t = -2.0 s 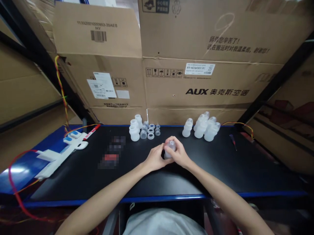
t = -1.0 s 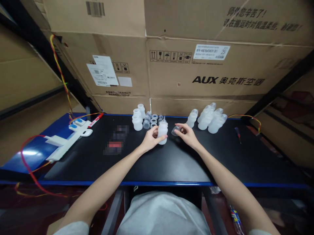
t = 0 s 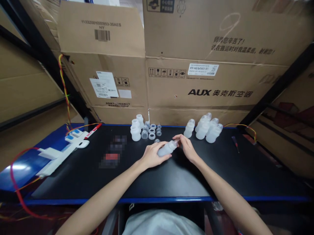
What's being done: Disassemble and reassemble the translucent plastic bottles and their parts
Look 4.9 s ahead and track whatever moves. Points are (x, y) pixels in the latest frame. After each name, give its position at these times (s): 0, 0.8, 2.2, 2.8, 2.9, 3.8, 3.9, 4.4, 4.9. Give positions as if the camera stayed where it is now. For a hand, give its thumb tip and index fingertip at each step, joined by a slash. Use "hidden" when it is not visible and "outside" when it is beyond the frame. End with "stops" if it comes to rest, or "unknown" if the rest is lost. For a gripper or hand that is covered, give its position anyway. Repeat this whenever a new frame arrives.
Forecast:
translucent bottle body: (166, 149) (166, 153) (156, 140) (132, 142) (131, 142) (143, 139) (146, 142) (147, 146) (143, 150)
clear bottle nipple: (176, 142) (176, 145) (179, 139) (164, 142) (161, 140) (159, 136) hidden hidden hidden
white screw ring: (173, 145) (173, 148) (162, 136) (130, 136) (130, 137) (151, 136) (154, 139) (155, 144) (153, 142)
left hand: (170, 156)/(169, 144) (172, 158)/(172, 151) (159, 145)/(158, 137) (134, 146)/(130, 141) (134, 146)/(129, 141) (146, 144)/(148, 134) (149, 146)/(151, 136) (152, 151)/(153, 143) (150, 148)/(149, 151)
right hand: (180, 135)/(173, 139) (174, 142)/(176, 147) (178, 136)/(178, 137) (164, 144)/(164, 139) (162, 141)/(162, 140) (159, 132)/(159, 130) (162, 131)/(158, 133) (153, 139)/(152, 140) (153, 144)/(151, 135)

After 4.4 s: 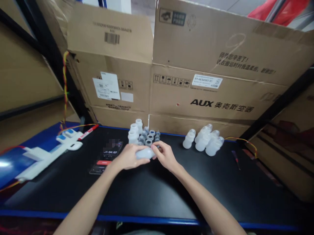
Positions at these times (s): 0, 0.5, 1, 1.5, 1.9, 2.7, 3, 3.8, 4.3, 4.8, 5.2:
translucent bottle body: (144, 154) (139, 159) (138, 160) (123, 139) (125, 145) stops
white screw ring: (153, 153) (152, 151) (150, 152) (152, 150) (149, 148) stops
translucent bottle body: (188, 140) (188, 140) (188, 140) (188, 140) (188, 140) (180, 146) (166, 158) (154, 160) (160, 163) (154, 155) (156, 166)
clear bottle cap: (192, 133) (192, 133) (192, 133) (192, 133) (192, 133) (185, 136) (177, 148) (170, 147) (166, 154) (206, 133) (172, 145)
clear bottle nipple: hidden hidden hidden hidden hidden hidden hidden hidden hidden (159, 152) (162, 166)
white screw ring: hidden hidden hidden hidden hidden (183, 140) (171, 152) (168, 152) (162, 153) (158, 154) (161, 166)
left hand: (149, 160)/(150, 150) (148, 158)/(146, 159) (146, 158)/(147, 158) (129, 141)/(125, 134) (129, 150)/(125, 141) (160, 162)/(165, 154) (169, 164)/(167, 150) (154, 155)/(165, 162) (168, 167)/(168, 159) (163, 159)/(158, 156) (162, 176)/(162, 162)
right hand: (152, 147)/(150, 148) (152, 153)/(150, 143) (150, 153)/(148, 145) (152, 154)/(151, 147) (149, 155)/(148, 149) (182, 135)/(184, 129) (173, 153)/(174, 142) (173, 150)/(177, 142) (160, 148)/(163, 151) (213, 132)/(214, 126) (153, 157)/(155, 150)

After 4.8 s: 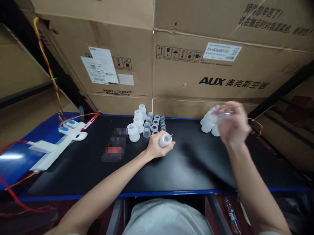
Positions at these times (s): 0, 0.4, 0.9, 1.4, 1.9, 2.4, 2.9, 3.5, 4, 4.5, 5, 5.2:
translucent bottle body: (164, 141) (169, 151) (170, 161) (167, 147) (168, 149) (168, 148) (174, 160) (167, 147) (161, 142) (151, 144) (131, 139) (135, 142)
clear bottle cap: (222, 116) (182, 130) (148, 142) stops
clear bottle nipple: (169, 138) (174, 151) (172, 161) (172, 142) (175, 146) (171, 135) (165, 135) stops
white screw ring: (167, 139) (173, 151) (172, 161) (170, 144) (171, 147) (171, 146) (179, 159) (171, 145) (164, 140) (172, 141) (158, 146) (156, 146)
left hand: (173, 144)/(167, 141) (175, 160)/(174, 147) (178, 179)/(176, 149) (178, 148)/(171, 146) (176, 148)/(173, 145) (176, 152)/(173, 146) (182, 165)/(180, 156) (171, 149)/(168, 144) (168, 144)/(165, 142) (160, 138)/(154, 135) (137, 135)/(131, 135) (139, 136)/(132, 136)
right hand: (229, 114)/(230, 107) (162, 142)/(163, 136) (153, 148)/(150, 143) (178, 129)/(173, 130) (172, 146)/(181, 150) (169, 135)/(173, 138) (164, 136)/(166, 133) (168, 136)/(170, 138) (158, 158)/(160, 149) (168, 141)/(171, 140) (157, 151)/(157, 149) (158, 149)/(156, 146)

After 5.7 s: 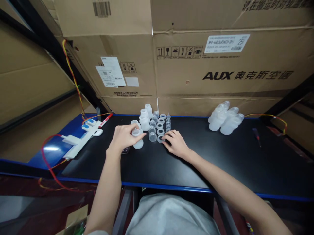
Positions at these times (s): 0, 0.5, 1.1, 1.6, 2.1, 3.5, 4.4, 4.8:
translucent bottle body: hidden hidden hidden (215, 123) (216, 121) (166, 141) (169, 140) (172, 139)
left hand: (144, 133)/(137, 131) (138, 126)/(133, 124) (133, 121)/(136, 125) (134, 122)/(137, 125) (144, 134)/(137, 125) (171, 146)/(166, 132) (171, 145)/(169, 131) (174, 140)/(173, 129)
right hand: (162, 141)/(161, 140) (163, 142)/(163, 141) (164, 141)/(163, 141) (165, 139)/(164, 138) (219, 112)/(229, 105) (175, 132)/(175, 124) (176, 129)/(176, 122) (178, 128)/(179, 122)

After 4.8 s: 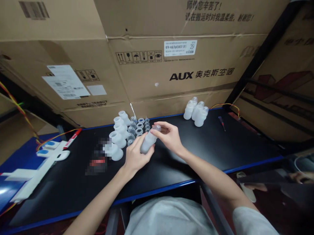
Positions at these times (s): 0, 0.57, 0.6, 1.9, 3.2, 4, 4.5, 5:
translucent bottle body: (148, 143) (157, 143) (157, 143) (153, 152) (155, 153) (151, 149) (125, 139) (149, 144)
clear bottle cap: (156, 129) (166, 133) (165, 133) (160, 135) hidden hidden hidden hidden
clear bottle nipple: hidden hidden hidden (156, 135) (158, 136) (159, 137) (150, 139) (149, 139)
white screw ring: (153, 134) hidden hidden (154, 141) (157, 142) (152, 142) (122, 133) (153, 141)
left hand: (152, 143)/(149, 132) (166, 144)/(162, 143) (167, 144)/(162, 145) (158, 144)/(155, 141) (161, 142)/(160, 143) (157, 146)/(152, 139) (118, 137)/(127, 129) (156, 144)/(151, 139)
right hand: (150, 131)/(153, 124) (155, 133)/(163, 136) (155, 133)/(163, 137) (158, 139)/(157, 136) (156, 136)/(156, 138) (154, 139)/(152, 135) (151, 139)/(148, 137) (152, 142)/(150, 136)

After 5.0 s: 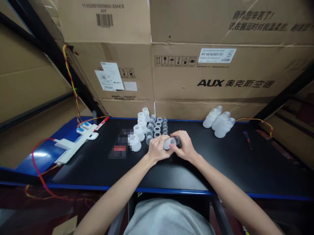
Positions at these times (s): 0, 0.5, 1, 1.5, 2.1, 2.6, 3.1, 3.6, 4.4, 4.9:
translucent bottle body: (167, 144) (159, 156) (142, 170) (127, 156) (130, 152) stops
clear bottle cap: hidden (175, 139) (175, 139) (175, 139) (174, 140) (164, 139) (146, 149) hidden hidden hidden
white screw ring: (172, 142) (164, 153) (165, 150) (157, 152) stops
translucent bottle with nipple: hidden hidden hidden (219, 131) (219, 131) (219, 131) (219, 131) (222, 129) (184, 147) (189, 153)
clear bottle cap: hidden hidden hidden hidden hidden hidden hidden hidden (195, 136) (226, 125)
left hand: (174, 146)/(170, 139) (164, 157)/(163, 151) (149, 166)/(148, 161) (132, 156)/(124, 149) (134, 156)/(124, 147) (135, 157)/(122, 147) (134, 158)/(121, 146) (171, 172)/(176, 168) (189, 152)/(185, 141) (192, 161)/(190, 149)
right hand: (172, 142)/(170, 137) (163, 158)/(160, 147) (165, 156)/(162, 143) (158, 157)/(159, 156) (171, 144)/(164, 138) (165, 144)/(165, 137) (149, 150)/(146, 138) (222, 118)/(236, 112) (189, 131)/(190, 137) (226, 114)/(223, 120)

